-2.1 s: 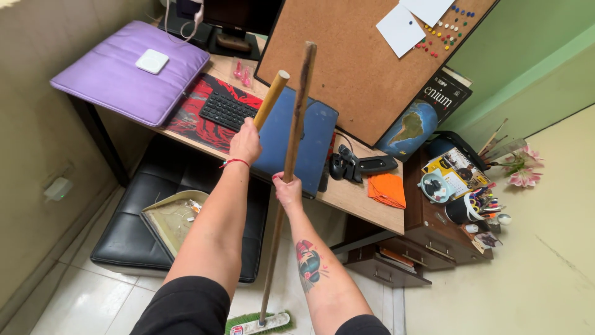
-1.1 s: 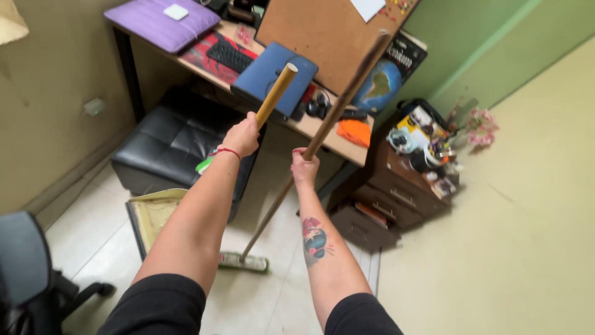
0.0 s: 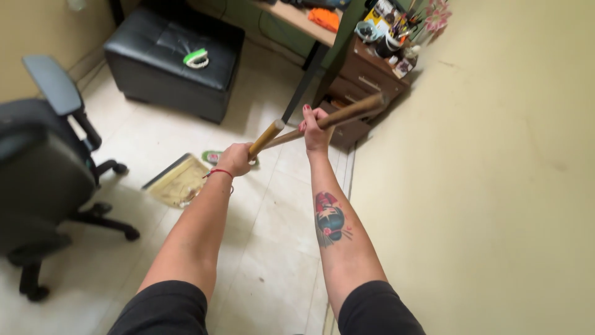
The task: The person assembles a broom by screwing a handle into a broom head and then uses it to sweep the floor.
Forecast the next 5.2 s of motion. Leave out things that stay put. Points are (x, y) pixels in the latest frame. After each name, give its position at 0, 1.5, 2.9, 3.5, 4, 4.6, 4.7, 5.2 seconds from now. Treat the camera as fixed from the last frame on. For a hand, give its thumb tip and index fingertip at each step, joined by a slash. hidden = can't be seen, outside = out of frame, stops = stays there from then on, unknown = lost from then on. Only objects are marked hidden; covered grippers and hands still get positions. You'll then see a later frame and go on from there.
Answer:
broom with green bristles and wooden handle: (290, 137) outside outside outside outside outside outside outside
yellow long-handled dustpan: (186, 182) outside outside outside outside outside outside outside
left hand: (246, 160)/(254, 155) outside outside outside outside outside outside outside
right hand: (305, 103)/(307, 120) (409, 326)/outside outside outside outside outside outside outside

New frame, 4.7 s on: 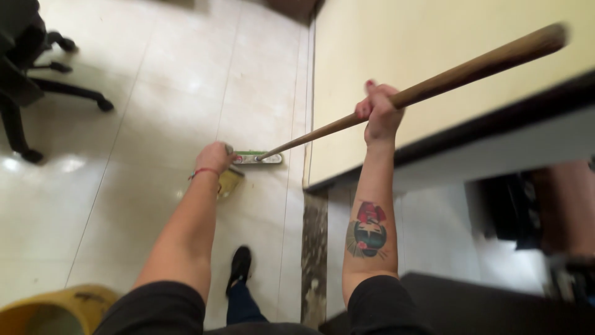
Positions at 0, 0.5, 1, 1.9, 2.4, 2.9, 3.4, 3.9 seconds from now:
broom with green bristles and wooden handle: (316, 134) (320, 154) (282, 196) (258, 211) (234, 177) (287, 228) (352, 271) (291, 311)
yellow long-handled dustpan: (227, 181) (219, 218) (186, 223) (201, 249) (191, 259) (184, 289) (206, 298) (213, 301)
left hand: (237, 159)/(229, 158) (229, 189)/(227, 185) (235, 203)/(232, 201) (211, 217)/(207, 216) (194, 226)/(192, 222) (197, 252)/(194, 248) (215, 272)/(215, 266) (226, 273)/(226, 269)
right hand: (374, 77)/(375, 100) (374, 110)/(360, 132) (384, 109)/(376, 129) (334, 115)/(331, 147) (268, 148)/(271, 168) (319, 165)/(327, 185) (468, 246)/(437, 258) (421, 248)/(393, 264)

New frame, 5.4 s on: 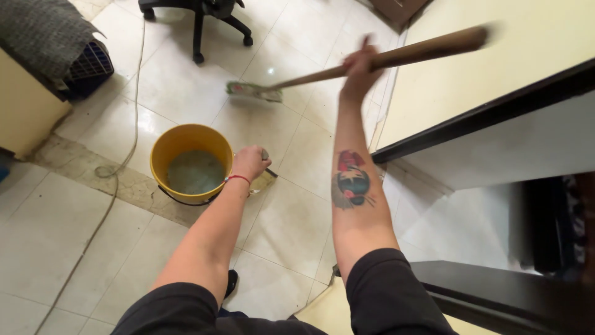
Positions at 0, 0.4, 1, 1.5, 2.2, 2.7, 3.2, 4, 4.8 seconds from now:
broom with green bristles and wooden handle: (314, 77) (307, 101) (433, 209) (439, 249) (445, 306) outside outside outside outside
yellow long-handled dustpan: (261, 179) (263, 183) (301, 207) (316, 229) (314, 277) outside (228, 328) outside outside
left hand: (269, 160)/(266, 159) (274, 170)/(271, 167) (322, 197)/(320, 193) (338, 219)/(337, 215) (336, 270)/(335, 266) outside/(296, 330) outside outside outside
right hand: (365, 40)/(355, 59) (335, 85)/(335, 100) (556, 197)/(539, 203) (522, 261)/(498, 267) outside outside outside outside outside

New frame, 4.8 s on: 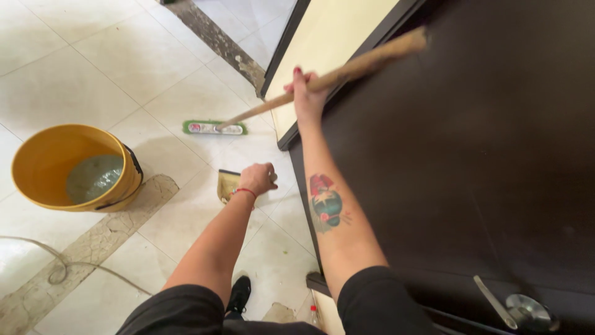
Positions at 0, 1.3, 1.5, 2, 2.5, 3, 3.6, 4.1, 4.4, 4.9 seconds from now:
broom with green bristles and wooden handle: (265, 107) (398, 125) (439, 180) outside outside outside hidden outside (75, 114) outside
yellow long-handled dustpan: (232, 186) (256, 195) (262, 196) (281, 221) (304, 259) (303, 260) (251, 246) stops
left hand: (277, 187)/(271, 174) (297, 126)/(291, 120) (310, 136)/(304, 129) (357, 173)/(349, 161) (412, 238)/(395, 224) (407, 246)/(394, 234) (351, 210)/(344, 197) (277, 160)/(274, 143) (249, 114)/(251, 106) (237, 69)/(247, 57)
right hand: (298, 69)/(298, 83) (280, 176)/(290, 161) (293, 184)/(297, 183) (363, 215)/(363, 206) (393, 272)/(390, 263) (400, 293)/(408, 276) (315, 232)/(332, 207) (270, 151)/(274, 148) (260, 104)/(269, 100) (259, 50)/(267, 55)

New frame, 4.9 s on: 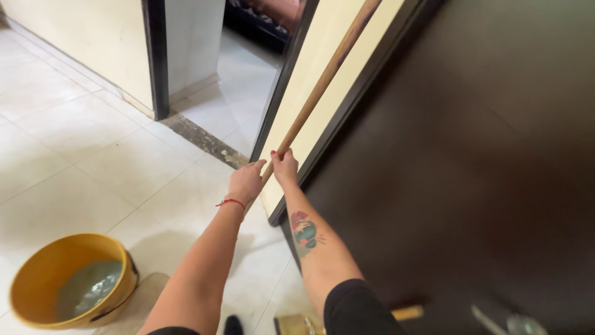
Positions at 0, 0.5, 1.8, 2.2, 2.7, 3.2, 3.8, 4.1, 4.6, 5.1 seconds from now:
broom with green bristles and wooden handle: (275, 160) (305, 102) (224, 31) stops
left hand: (258, 175)/(264, 162) (266, 168)/(269, 154) (214, 178)/(212, 173) (228, 139)/(224, 118) (231, 130)/(228, 108) (229, 136)/(227, 119) (224, 142)/(222, 125) (224, 139)/(221, 124) (224, 144)/(221, 131) (224, 170)/(216, 158)
right hand: (272, 150)/(279, 151) (284, 135)/(289, 139) (284, 117)/(299, 116) (245, 106)/(263, 99) (232, 115)/(245, 106) (232, 124)/(244, 115) (232, 133)/(245, 124) (228, 131)/(238, 124) (224, 140)/(230, 132) (220, 164)/(225, 156)

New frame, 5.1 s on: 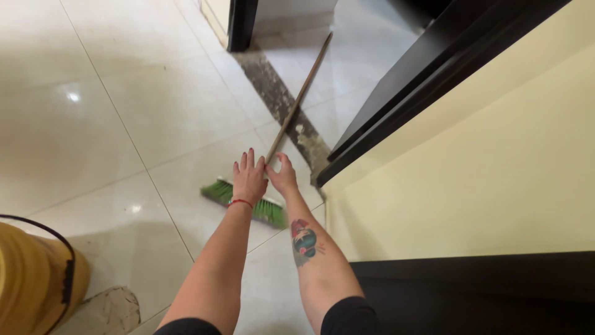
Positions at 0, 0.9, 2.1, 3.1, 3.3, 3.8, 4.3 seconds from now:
broom with green bristles and wooden handle: (292, 114) (292, 114) (303, 133) (297, 135) (294, 140) (312, 115) (338, 78)
left hand: (265, 181)/(261, 156) (257, 216)/(251, 195) (265, 222)/(261, 224) (275, 216)/(264, 196) (265, 218)/(259, 200) (287, 172)/(281, 164) (311, 125)/(303, 114)
right hand: (265, 165)/(278, 153) (266, 213)/(274, 199) (267, 212)/(271, 212) (266, 184)/(281, 170) (265, 181)/(275, 171) (307, 120)/(311, 121) (380, 1)/(371, 42)

